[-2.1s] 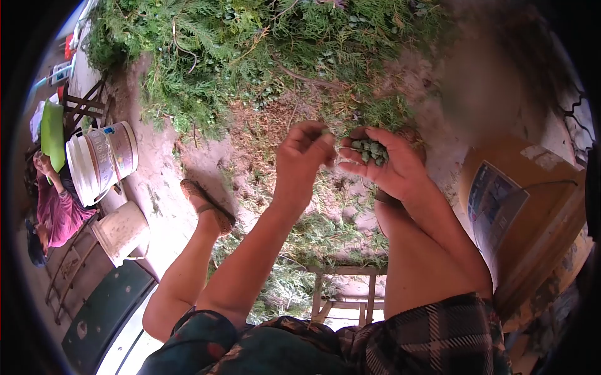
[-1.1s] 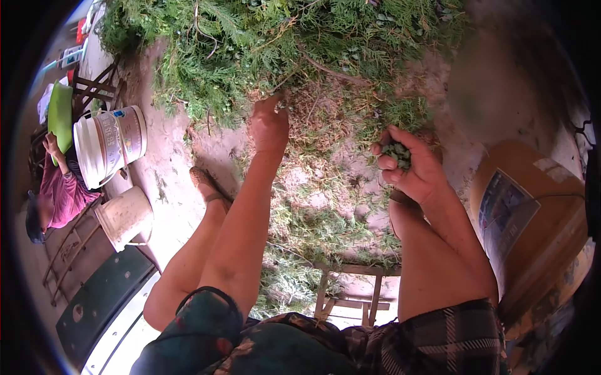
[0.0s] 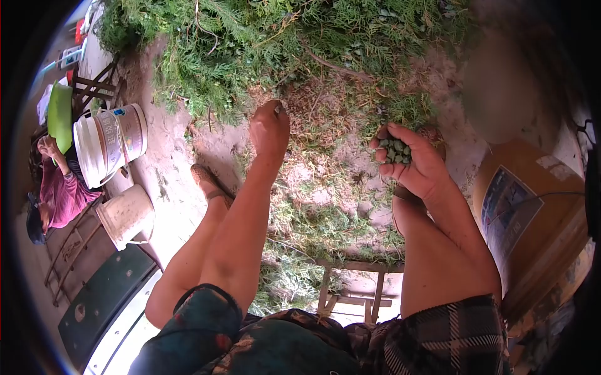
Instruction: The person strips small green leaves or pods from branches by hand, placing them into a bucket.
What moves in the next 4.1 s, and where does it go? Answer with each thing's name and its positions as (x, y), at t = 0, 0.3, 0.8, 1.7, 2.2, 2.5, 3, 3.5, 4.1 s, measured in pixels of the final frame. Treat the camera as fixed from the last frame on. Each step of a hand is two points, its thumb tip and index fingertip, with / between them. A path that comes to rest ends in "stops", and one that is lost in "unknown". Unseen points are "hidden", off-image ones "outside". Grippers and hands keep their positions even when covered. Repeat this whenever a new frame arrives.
handful of green pods: (395, 151) (389, 152) (405, 146) (409, 151) (407, 149) (472, 195) hidden hidden hidden
small green sprig with pods: hidden hidden hidden hidden (287, 107) (290, 114) (355, 173) (446, 227) (403, 158)
left hand: (281, 112)/(279, 105) (318, 117)/(313, 107) (279, 168)/(279, 159) (270, 105)/(270, 97) (288, 100)/(289, 94) (276, 118)/(296, 103) (343, 151)/(355, 148) (444, 242)/(452, 234) (391, 151)/(403, 143)
right hand: (396, 125)/(384, 134) (391, 128)/(377, 136) (407, 121)/(396, 128) (411, 126)/(400, 133) (406, 122)/(396, 134) (480, 146)/(462, 169) unknown

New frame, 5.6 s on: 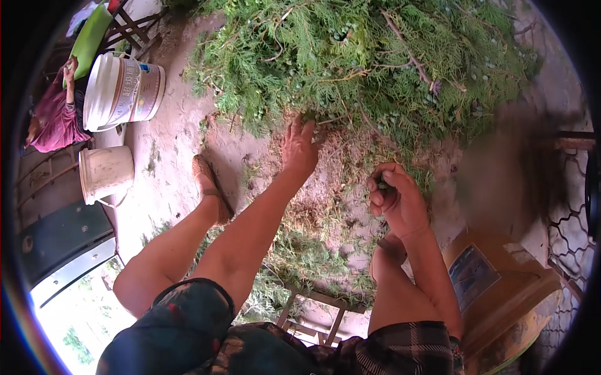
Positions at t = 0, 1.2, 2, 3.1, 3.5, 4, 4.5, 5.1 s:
handful of green pods: (384, 187) (367, 200) (376, 196) (380, 199) (383, 200) (380, 205) (369, 203) (381, 197)
small green sprig with pods: hidden hidden hidden hidden (321, 135) (294, 147) (332, 160) hidden
left hand: (313, 138)/(314, 121) (309, 151)/(306, 123) (343, 173)/(341, 164) (350, 166)/(352, 164) (323, 138)/(322, 125) (293, 146)/(296, 138) (329, 166)/(336, 163) (317, 198)/(321, 196)
right hand: (390, 172)/(381, 173) (370, 179)/(360, 190) (384, 177)/(371, 184) (387, 178)/(373, 185) (388, 181)/(375, 190) (381, 180)/(371, 192) (367, 180)/(358, 178) (391, 177)/(378, 175)

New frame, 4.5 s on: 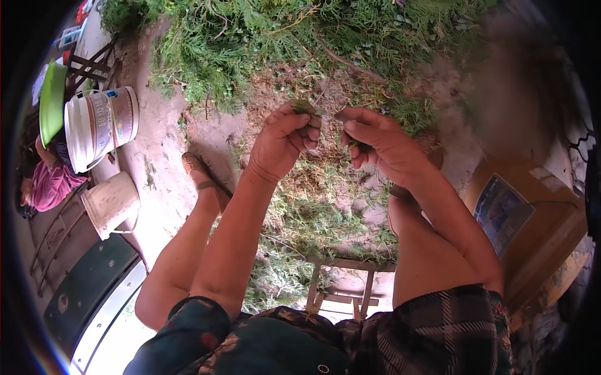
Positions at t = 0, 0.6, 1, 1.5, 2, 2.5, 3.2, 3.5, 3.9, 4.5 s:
handful of green pods: (361, 146) (370, 134) (367, 137) (365, 140) (368, 136) (372, 137) (375, 138) (370, 137) (373, 138) (374, 140)
left hand: (303, 116)/(310, 111) (309, 158)/(313, 155) (288, 124)/(283, 120) (280, 93)/(276, 84) (324, 121)/(325, 110) (292, 97)/(292, 90) (312, 96)/(311, 86) (319, 105)/(315, 97) (324, 76)/(309, 62) (284, 97)/(292, 87)
right hand: (350, 120)/(341, 121) (374, 107)/(358, 109) (368, 114)/(361, 127) (370, 110)/(351, 130) (369, 111)/(356, 120) (368, 114)/(363, 129) (375, 116)/(364, 127) stops

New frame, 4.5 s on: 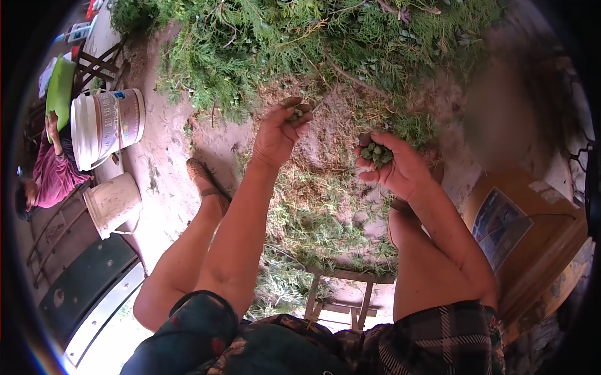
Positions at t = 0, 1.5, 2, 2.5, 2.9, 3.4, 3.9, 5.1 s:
handful of green pods: (377, 155) (386, 158) (404, 149) (382, 164) (391, 150) (388, 149) (384, 156) (378, 156)
small green sprig with pods: (296, 115) (367, 136) (349, 135) hidden hidden hidden hidden hidden
left hand: (290, 109)/(298, 100) (359, 122)/(357, 124) (342, 114)/(350, 118) (361, 125)/(362, 113) (310, 127)/(313, 114) (300, 108)/(303, 101) (311, 99)/(314, 95) (314, 134)/(308, 119)
right hand: (378, 133)/(366, 142) (381, 131)/(374, 134) (411, 116)/(394, 122) (372, 133)/(368, 139) (392, 125)/(380, 130) (391, 123)/(376, 131) (383, 130)/(373, 142) (374, 173)/(368, 141)

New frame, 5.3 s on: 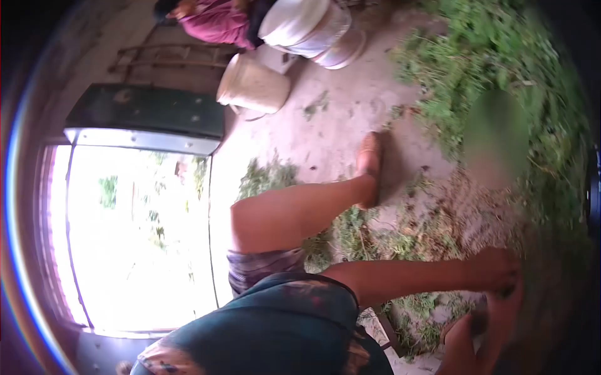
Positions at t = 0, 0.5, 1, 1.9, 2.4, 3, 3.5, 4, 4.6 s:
handful of green pods: (505, 281) (507, 283) (510, 285) (507, 291) (508, 291) (508, 290) (508, 290) (507, 290) (515, 302)
left hand: (508, 281)/(511, 272) (500, 178)/(495, 148) (470, 200)/(476, 199) (512, 222)/(514, 216) (495, 185)/(497, 170) (497, 194)/(503, 200) (495, 190)/(494, 183) (517, 249)/(517, 240) (498, 200)/(498, 196)
right hand: (492, 285)/(514, 263) (450, 234)/(456, 212) (523, 269)/(516, 269) (520, 273)/(511, 276) (521, 276)/(513, 275) (521, 275)/(513, 276) (521, 276)/(513, 276) (522, 276)/(515, 273) (529, 286)/(520, 289)

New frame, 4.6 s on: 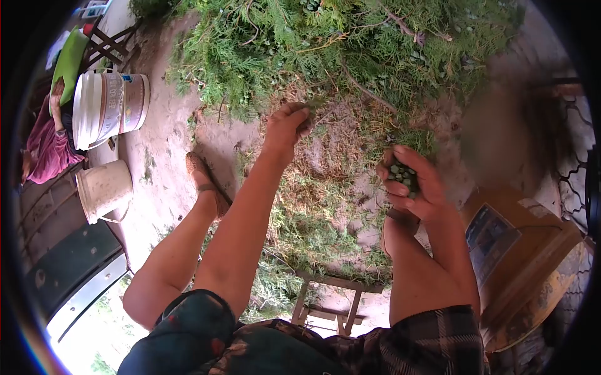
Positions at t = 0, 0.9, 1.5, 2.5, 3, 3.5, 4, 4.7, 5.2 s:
small green sprig with pods: (311, 109) (395, 223) (414, 218) (459, 218) (427, 201) (442, 192) (443, 213) (439, 214) (437, 215)
left hand: (306, 111)/(306, 107) (390, 233)/(402, 211) (402, 218)/(398, 198) (285, 194)/(278, 198) (307, 219)/(310, 211) (334, 209)/(345, 201) (358, 255)/(370, 243) (361, 255)/(366, 250) (391, 220)/(394, 215)
right hand: (404, 147)/(394, 160) (458, 266)/(486, 211) (420, 240)/(423, 201) (441, 214)/(440, 204) (433, 180)/(425, 184) (454, 178)/(446, 178) (456, 201)/(446, 195) (449, 196)/(438, 202) (445, 195)/(438, 202)

